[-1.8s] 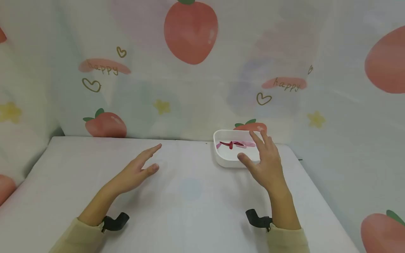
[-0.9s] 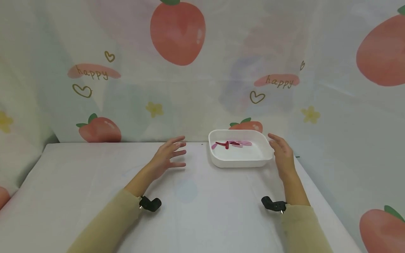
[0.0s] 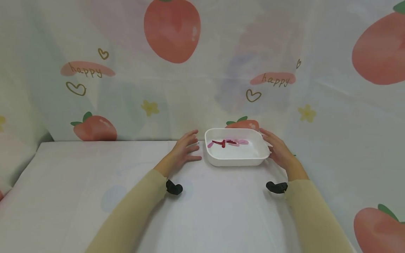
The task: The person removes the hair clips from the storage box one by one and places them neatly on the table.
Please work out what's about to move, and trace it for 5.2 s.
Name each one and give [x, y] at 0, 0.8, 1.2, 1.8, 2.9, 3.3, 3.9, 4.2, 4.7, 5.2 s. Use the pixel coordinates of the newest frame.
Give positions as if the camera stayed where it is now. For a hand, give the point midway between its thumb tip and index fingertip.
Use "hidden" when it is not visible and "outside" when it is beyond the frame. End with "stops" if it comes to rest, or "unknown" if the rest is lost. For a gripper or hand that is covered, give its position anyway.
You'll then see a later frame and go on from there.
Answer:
white plastic storage box: [237, 147] [237, 149] [234, 151] [229, 154] [214, 161] [209, 164] [201, 168] [198, 170] [191, 172] [184, 175]
left hand: [204, 133] [213, 140] [212, 141] [206, 145] [191, 153] [184, 157] [174, 161] [172, 163] [164, 165] [156, 169]
right hand: [268, 133] [268, 143] [268, 146] [263, 150] [250, 155] [245, 158] [237, 161] [235, 162] [229, 164] [223, 167]

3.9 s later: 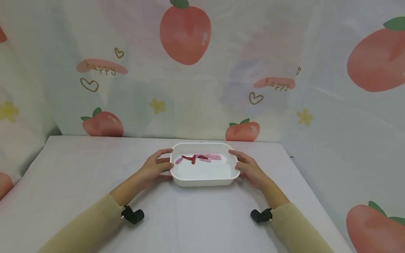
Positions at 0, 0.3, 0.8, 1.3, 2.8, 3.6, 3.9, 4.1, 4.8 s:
white plastic storage box: [205, 164] [202, 166] [196, 168] [189, 171] [175, 177] stops
left hand: [180, 157] [178, 159] [171, 161] [163, 165] [149, 169] stops
right hand: [239, 159] [237, 160] [232, 162] [226, 165] [187, 153] [182, 173] [185, 173] [186, 176] [184, 169]

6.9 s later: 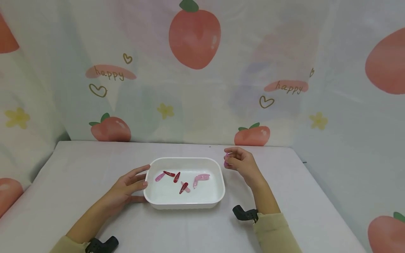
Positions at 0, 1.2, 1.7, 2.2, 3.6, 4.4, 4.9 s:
pink hair clip: [227, 161] [224, 170] [226, 171] [226, 172] hidden [226, 175] [226, 175]
right hand: [232, 154] [230, 167] [232, 169] [233, 168] [212, 162] [186, 181] [188, 186]

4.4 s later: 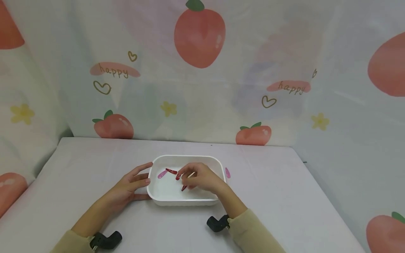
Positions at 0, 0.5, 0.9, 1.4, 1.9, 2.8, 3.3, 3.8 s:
red hair clip: [185, 187] [185, 186] [184, 187] [183, 178] [189, 169] [224, 159] [232, 160] [236, 164]
right hand: [188, 179] [190, 184] [191, 184] [189, 179] [195, 168] [229, 155] [238, 157] [242, 160]

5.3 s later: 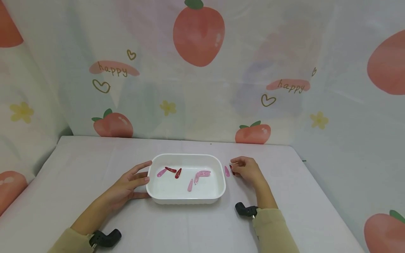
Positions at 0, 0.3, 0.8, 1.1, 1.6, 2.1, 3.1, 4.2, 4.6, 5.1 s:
light pink hair clip: [190, 186] [190, 186] [190, 186] [190, 186] [190, 186] [190, 181] [188, 171] [222, 162] [236, 161] [240, 164]
right hand: [239, 164] [238, 160] [219, 157] [204, 166] [194, 179] [194, 183] [198, 167] [228, 158] [242, 156] [245, 159]

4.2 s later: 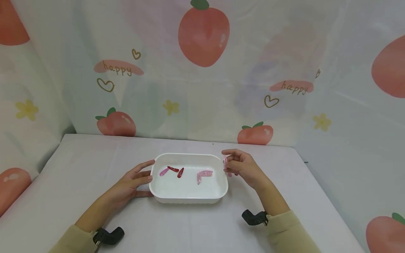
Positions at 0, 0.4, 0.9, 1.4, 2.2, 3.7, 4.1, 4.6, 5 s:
light pink hair clip: [225, 162] [239, 162] [243, 165] [241, 167] [241, 168] hidden hidden [239, 170] [239, 170]
right hand: [231, 158] [244, 156] [248, 160] [247, 163] [246, 165] [226, 158] [212, 163] [201, 172] [198, 176]

